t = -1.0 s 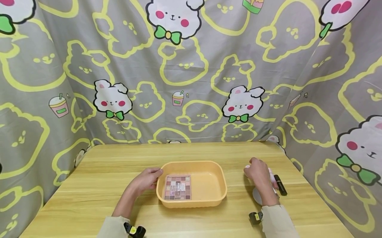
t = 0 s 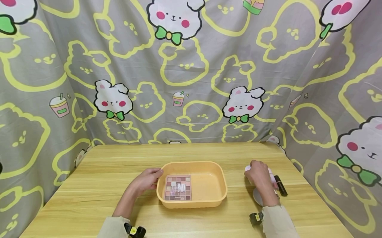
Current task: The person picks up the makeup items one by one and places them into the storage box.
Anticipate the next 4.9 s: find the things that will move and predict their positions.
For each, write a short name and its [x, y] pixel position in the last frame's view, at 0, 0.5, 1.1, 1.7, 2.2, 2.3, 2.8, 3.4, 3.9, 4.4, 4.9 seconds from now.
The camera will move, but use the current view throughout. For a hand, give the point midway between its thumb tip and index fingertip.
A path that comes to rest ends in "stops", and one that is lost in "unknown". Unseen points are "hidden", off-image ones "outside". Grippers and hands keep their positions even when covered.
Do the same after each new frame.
small round white-lidded cosmetic jar: [248, 169] [246, 170] [244, 170] [244, 170] [244, 171] [244, 171] [244, 170] [244, 166] [243, 164] [242, 162] [239, 161]
right hand: [252, 172] [250, 172] [247, 172] [246, 172] [246, 172] [246, 172] [246, 172] [245, 167] [243, 164] [242, 163] [238, 161]

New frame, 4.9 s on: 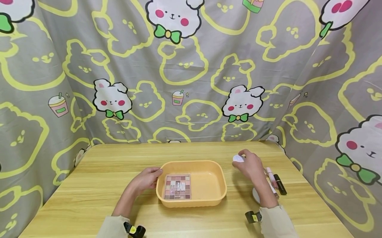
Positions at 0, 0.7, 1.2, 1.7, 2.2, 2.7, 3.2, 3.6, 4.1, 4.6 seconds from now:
small round white-lidded cosmetic jar: [239, 160] [232, 160] [228, 159] [221, 160] [214, 163] [207, 170] [203, 176] [202, 180] stops
right hand: [238, 160] [231, 159] [227, 158] [220, 159] [213, 164] [206, 172] [202, 180] [201, 183] stops

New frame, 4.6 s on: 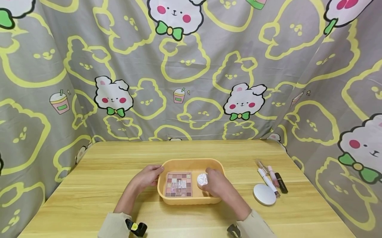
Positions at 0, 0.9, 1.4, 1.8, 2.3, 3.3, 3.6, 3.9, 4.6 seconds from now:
small round white-lidded cosmetic jar: [203, 180] [200, 178] [199, 177] [199, 177] [198, 174] stops
right hand: [204, 182] [202, 180] [199, 181] [198, 189] [197, 186] [197, 184] [197, 185] [197, 185] [208, 169]

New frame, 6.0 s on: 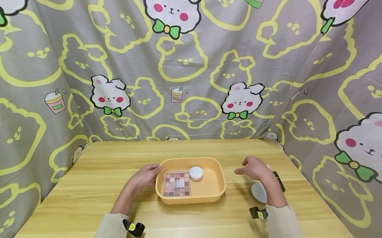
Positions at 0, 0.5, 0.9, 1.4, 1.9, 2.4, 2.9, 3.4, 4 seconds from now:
round compact mirror: [261, 193] [261, 193] [261, 193] [261, 193] [262, 193] [261, 193] [253, 191] [245, 187] [243, 184]
right hand: [241, 169] [250, 173] [255, 176] [260, 184] [260, 185] [259, 184] [251, 185] [245, 182] [244, 178]

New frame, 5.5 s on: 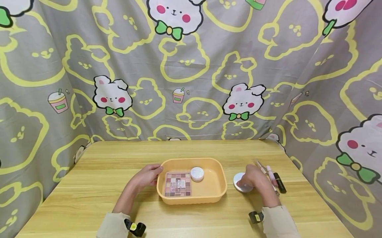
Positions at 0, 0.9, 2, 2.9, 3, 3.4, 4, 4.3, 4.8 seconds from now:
round compact mirror: [243, 182] [243, 177] [241, 174] [237, 165] [236, 164] [233, 162] [226, 163] [221, 165] [212, 173]
right hand: [244, 184] [249, 173] [246, 168] [242, 159] [241, 157] [239, 155] [231, 156] [226, 158] [215, 167]

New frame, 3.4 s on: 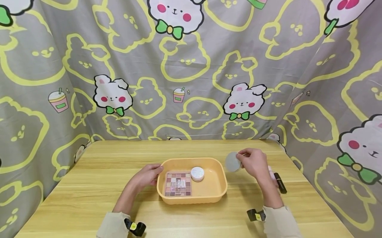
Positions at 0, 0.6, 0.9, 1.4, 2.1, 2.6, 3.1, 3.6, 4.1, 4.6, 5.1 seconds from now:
round compact mirror: [233, 162] [226, 163] [221, 165] [212, 173] [206, 185] [205, 186] [203, 187] stops
right hand: [239, 155] [232, 156] [226, 158] [216, 167] [208, 178] [208, 179] [207, 182] [206, 183] stops

